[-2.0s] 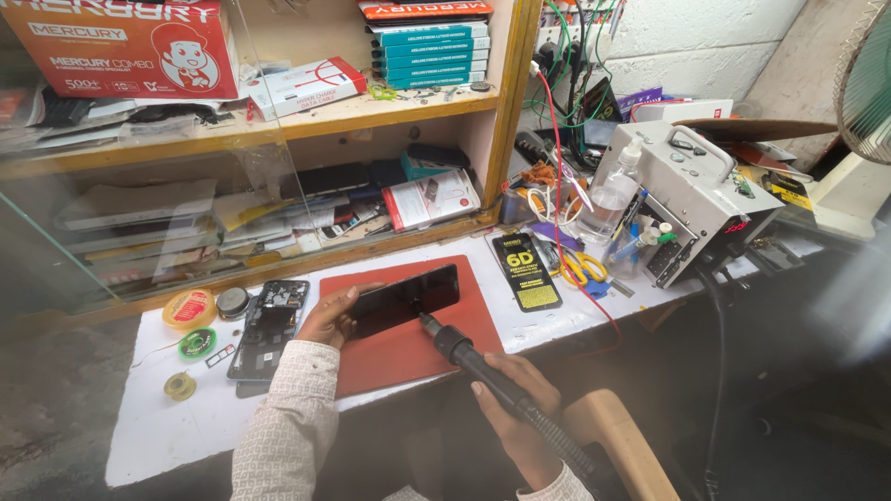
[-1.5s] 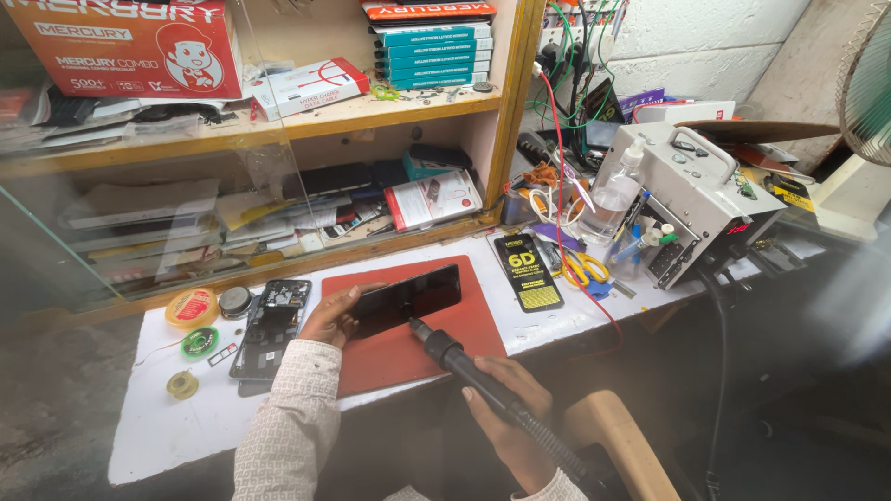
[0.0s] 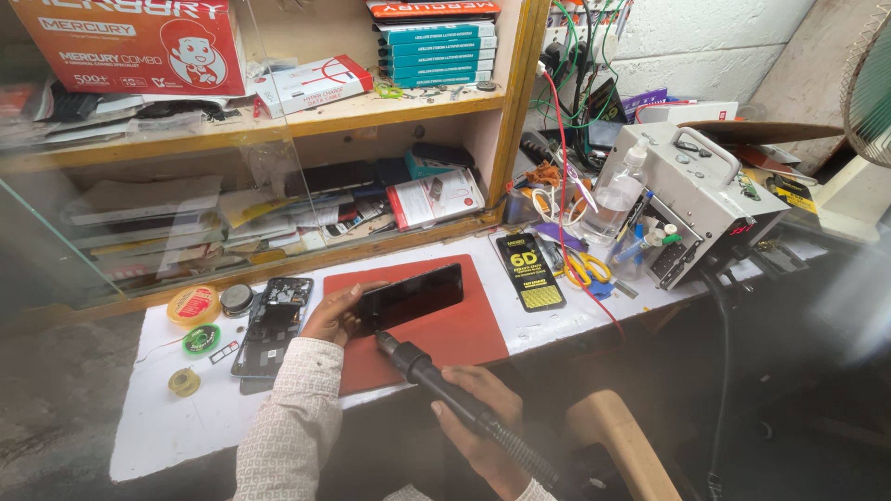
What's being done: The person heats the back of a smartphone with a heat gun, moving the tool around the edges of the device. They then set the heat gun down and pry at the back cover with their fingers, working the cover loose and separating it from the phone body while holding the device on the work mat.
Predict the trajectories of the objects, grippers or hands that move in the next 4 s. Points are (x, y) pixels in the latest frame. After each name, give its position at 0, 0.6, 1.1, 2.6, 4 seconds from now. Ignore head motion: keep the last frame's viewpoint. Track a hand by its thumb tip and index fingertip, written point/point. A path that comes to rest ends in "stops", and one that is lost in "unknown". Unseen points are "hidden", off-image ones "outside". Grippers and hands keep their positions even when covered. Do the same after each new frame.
black heat gun wand: (443, 388) (431, 381) (429, 376) (430, 362) (477, 348)
left hand: (358, 282)/(385, 280) (341, 271)/(383, 279) (340, 270)/(386, 277) (336, 269)/(370, 263) (338, 271)/(371, 264)
right hand: (439, 406)/(447, 374) (430, 400)/(438, 367) (429, 395)/(437, 362) (428, 381)/(438, 350) (471, 361)/(483, 333)

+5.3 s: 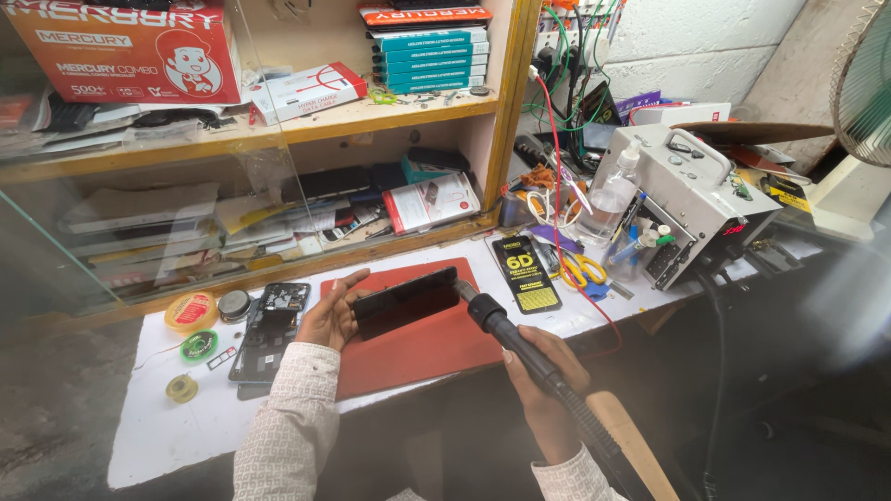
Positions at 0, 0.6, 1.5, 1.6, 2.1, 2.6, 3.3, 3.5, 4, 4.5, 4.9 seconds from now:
black heat gun wand: (518, 345) (519, 359) (510, 361) (510, 361) (498, 365) (490, 371) (472, 379) (464, 383) (446, 395) (436, 390) (430, 379)
right hand: (510, 353)/(523, 329) (509, 366)/(521, 342) (504, 370)/(514, 347) (502, 369)/(512, 346) (492, 374)/(503, 351) (484, 381)/(493, 356) (466, 392)/(475, 362) (460, 397)/(469, 366) (441, 413)/(449, 381) (432, 409)/(440, 375) (424, 396)/(432, 363)

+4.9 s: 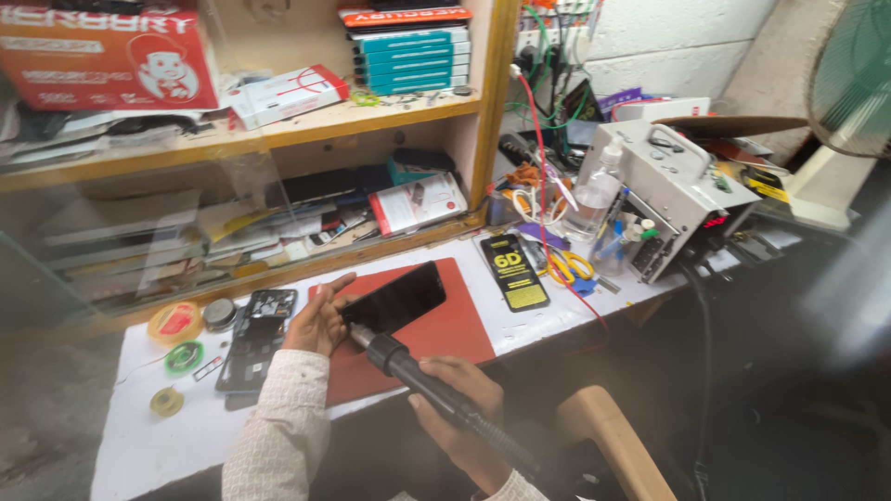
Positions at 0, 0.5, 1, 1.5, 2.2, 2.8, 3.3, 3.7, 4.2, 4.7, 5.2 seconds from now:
black smartphone: (393, 303) (385, 308) (370, 315) (373, 326) (374, 320) (353, 316) (384, 309) (388, 306) (401, 309) (413, 309) (413, 309)
black heat gun wand: (422, 381) (735, 242) (827, 182) (754, 179) (731, 175) stops
small metal blade: (608, 284) (608, 284) (608, 284) (608, 284) (608, 284) (616, 300) (616, 300) (636, 297) (444, 270) (404, 246) (398, 244)
left hand: (323, 273)/(360, 265) (347, 297)/(355, 273) (329, 305)/(337, 285) (329, 327)/(332, 295) (330, 336)/(326, 298) (330, 286)/(335, 251) (384, 277)/(380, 253) (389, 285)/(380, 256) (407, 288)/(404, 269) (419, 289)/(414, 266) (420, 290)/(415, 270)
right hand: (416, 399)/(423, 366) (695, 282)/(718, 264) (829, 197)/(833, 191) (798, 207)/(784, 209) (698, 290)/(698, 286) (630, 330)/(623, 314) (630, 329)/(622, 309) (656, 304)/(651, 294) (458, 283)/(453, 271) (431, 253)/(416, 239) (431, 256)/(414, 242)

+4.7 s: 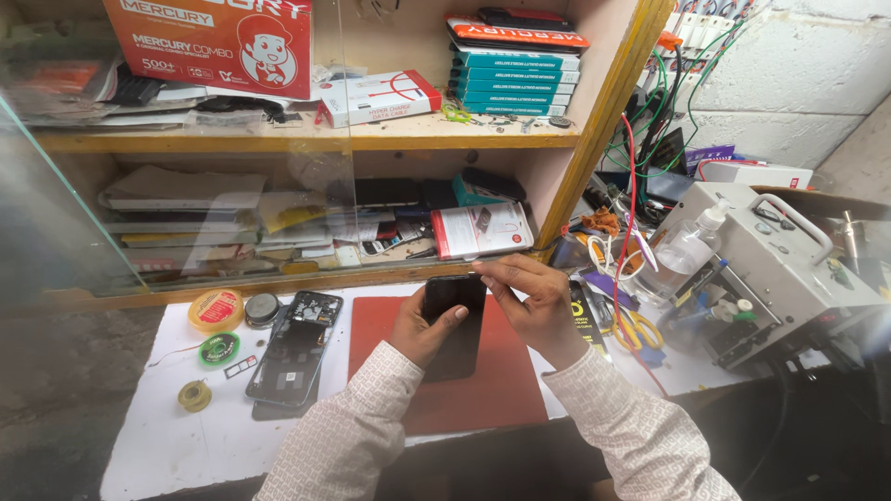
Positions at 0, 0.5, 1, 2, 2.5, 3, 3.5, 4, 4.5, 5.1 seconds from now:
small metal blade: (476, 270) (472, 268) (457, 271) (454, 280) (455, 279) (457, 287) (460, 297) (456, 295) (453, 297) (453, 316)
left hand: (463, 310)/(462, 285) (463, 311)/(462, 289) (464, 311)/(462, 288) (480, 310)/(449, 283) (471, 300)/(450, 289) (472, 300)/(451, 295) (473, 304)/(446, 299) (470, 309)/(438, 299) (463, 314)/(441, 294) (455, 324)/(425, 312)
right hand: (489, 278)/(478, 261) (488, 281)/(476, 264) (484, 273)/(469, 266) (467, 278)/(457, 269) (464, 280)/(446, 271) (479, 306)/(463, 291) (481, 298)/(466, 291) (475, 298)/(465, 286) (467, 302)/(454, 292) (465, 322)/(463, 305)

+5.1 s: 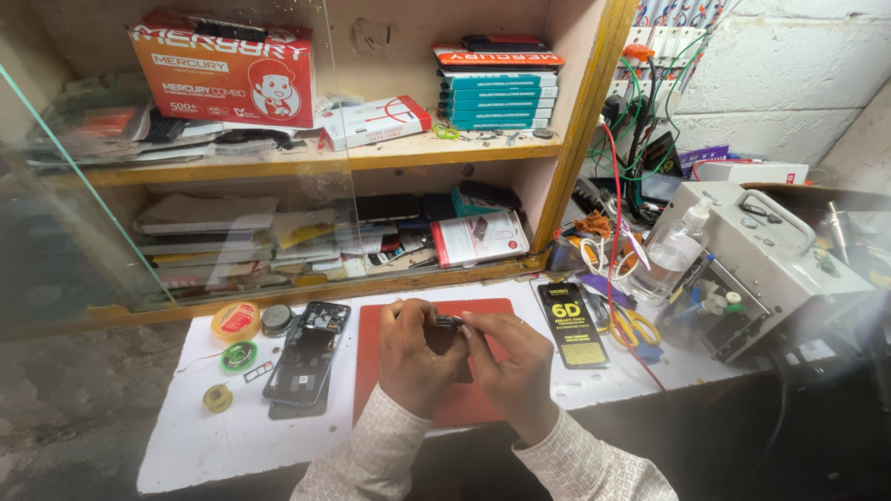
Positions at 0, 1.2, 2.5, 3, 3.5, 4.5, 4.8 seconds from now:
black smartphone: (444, 344) (448, 337) (451, 340) (451, 335) (454, 338) (449, 326) (452, 322)
small metal blade: (454, 321) (451, 314) (455, 315) (461, 308) (461, 314) (459, 294) (463, 296)
left hand: (462, 332)/(432, 321) (466, 322)/(438, 311) (468, 325)/(440, 317) (476, 325)/(433, 305) (477, 327)/(438, 312) (473, 320)/(430, 293) (479, 315)/(429, 290)
right hand: (469, 329)/(467, 313) (475, 328)/(464, 308) (474, 318)/(460, 306) (483, 315)/(475, 302) (479, 316)/(468, 307) (473, 296)/(472, 287) (477, 295)/(475, 288)

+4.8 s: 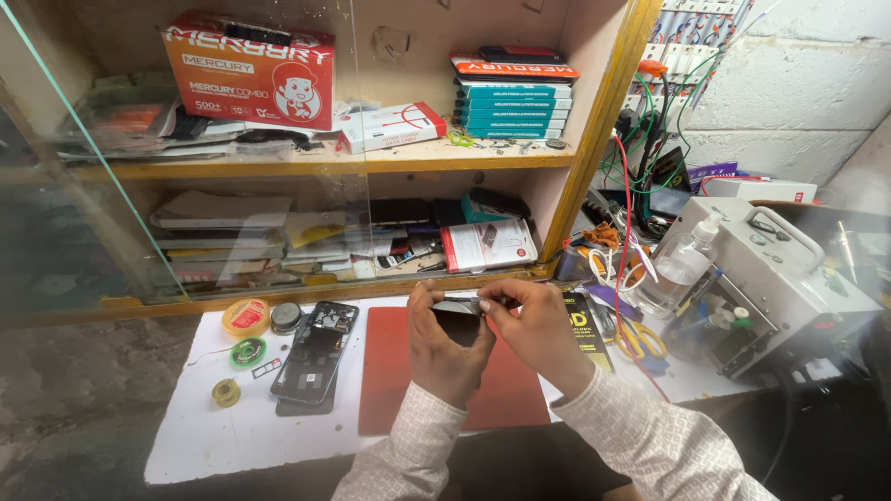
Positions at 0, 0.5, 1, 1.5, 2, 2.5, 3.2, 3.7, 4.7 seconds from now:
black smartphone: (458, 327) (470, 330) (474, 328) (479, 328) (481, 327) (483, 324) (481, 331) (476, 333) (461, 329)
small metal blade: (471, 302) hidden hidden hidden hidden hidden hidden (493, 304) (482, 290)
left hand: (485, 321)/(437, 294) (498, 316)/(440, 285) (505, 317)/(447, 285) (508, 318)/(451, 286) (510, 316)/(456, 285) (511, 317)/(461, 292) (504, 317)/(459, 304) (505, 328)/(455, 311) (497, 343)/(458, 312)
right hand: (484, 301)/(482, 294) (487, 309)/(483, 297) (493, 315)/(483, 298) (500, 314)/(489, 299) (502, 316)/(492, 305) (502, 310)/(489, 300) (497, 307)/(495, 299) (502, 304)/(502, 295) (489, 293)/(490, 285)

